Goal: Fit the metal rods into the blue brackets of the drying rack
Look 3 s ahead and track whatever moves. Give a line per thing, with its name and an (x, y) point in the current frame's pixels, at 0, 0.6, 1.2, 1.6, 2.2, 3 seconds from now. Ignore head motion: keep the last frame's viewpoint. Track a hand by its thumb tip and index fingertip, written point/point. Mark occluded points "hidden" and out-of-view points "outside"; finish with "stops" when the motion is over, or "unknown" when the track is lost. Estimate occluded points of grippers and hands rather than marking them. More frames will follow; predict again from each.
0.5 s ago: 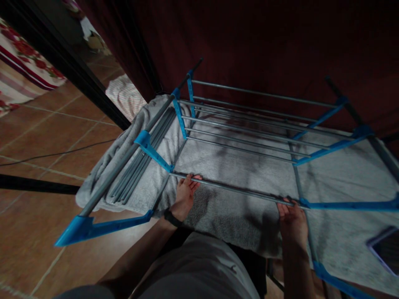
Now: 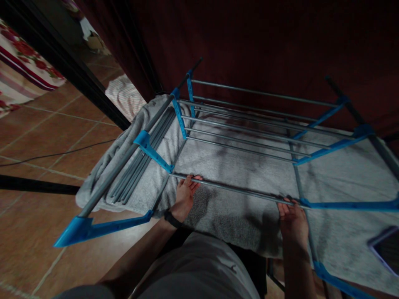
gray metal rod: (236, 190) (228, 189) (223, 187) (218, 185) (224, 184) (223, 183)
left hand: (192, 175)/(192, 177) (203, 180)/(201, 183) (210, 183)/(204, 185) stops

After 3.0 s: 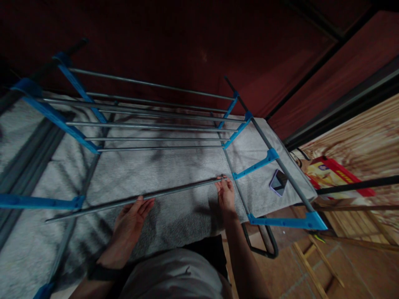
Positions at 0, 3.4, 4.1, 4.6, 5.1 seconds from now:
gray metal rod: (165, 192) (184, 196) (180, 197) (175, 196) (171, 192)
left hand: (145, 197)/(138, 205) (97, 200)/(92, 206) (111, 195)/(109, 205) (139, 191)/(133, 204) (154, 190)/(145, 198)
right hand: (223, 179)/(225, 180) (228, 200)/(224, 197) (227, 189)/(228, 189) unknown

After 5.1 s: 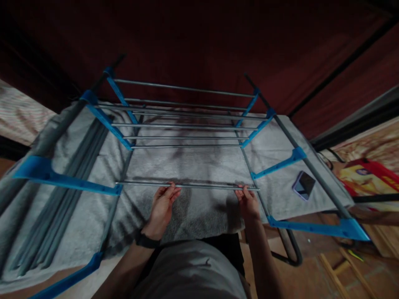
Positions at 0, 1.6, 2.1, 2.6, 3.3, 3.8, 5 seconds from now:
gray metal rod: (191, 186) (184, 183) (187, 183) (186, 177) (171, 148) (192, 131) (197, 185)
left hand: (177, 183)/(169, 190) (183, 181)/(177, 187) (185, 181)/(182, 182) (193, 175)/(191, 176) (203, 176)/(202, 173) (197, 177)/(200, 171) (183, 196)/(182, 197)

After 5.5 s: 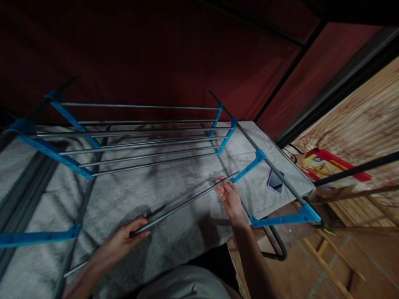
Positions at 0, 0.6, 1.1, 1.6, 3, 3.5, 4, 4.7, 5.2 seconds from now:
gray metal rod: (176, 208) (174, 208) (177, 209) (178, 208) (187, 203) (186, 203) (186, 203) (185, 205) (181, 205)
left hand: (151, 231)/(149, 228) (136, 229)/(139, 226) (143, 225)/(145, 222) (147, 222)/(147, 220) (116, 217)/(102, 215) (117, 214)/(112, 215) (125, 212)/(118, 215) (135, 215)/(125, 220) (137, 216)/(127, 219)
right hand: (223, 180)/(223, 181) (225, 187)/(226, 186) (228, 189)/(229, 188) (229, 189)/(229, 189) unknown

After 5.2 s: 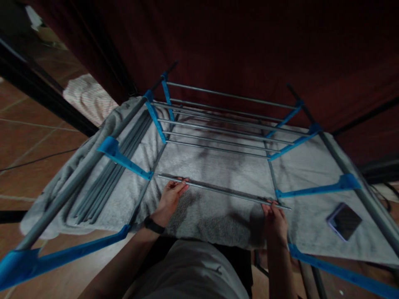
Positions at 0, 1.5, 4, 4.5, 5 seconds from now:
left hand: (186, 183)/(180, 181) (187, 186)/(185, 185) stops
right hand: (272, 204)/(274, 206) (265, 194)/(265, 199) (265, 199)/(266, 202) unknown

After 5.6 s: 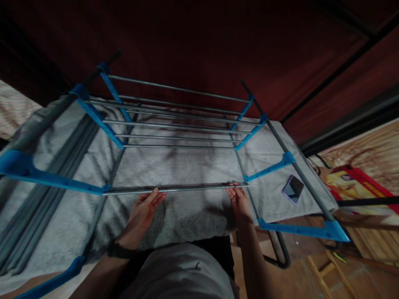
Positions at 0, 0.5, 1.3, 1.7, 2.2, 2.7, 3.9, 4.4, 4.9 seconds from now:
left hand: (161, 189)/(153, 194) (161, 190)/(153, 193) (160, 190)/(152, 194) (160, 189)/(152, 193) (160, 190)/(151, 193) (161, 192)/(153, 193) (161, 192)/(155, 195) (150, 188)/(142, 195) (126, 191)/(115, 194)
right hand: (235, 186)/(235, 185) (235, 186)/(236, 184) (247, 185)/(238, 183) (248, 183)/(238, 183) (244, 183)/(238, 183) (235, 185)/(236, 184) unknown

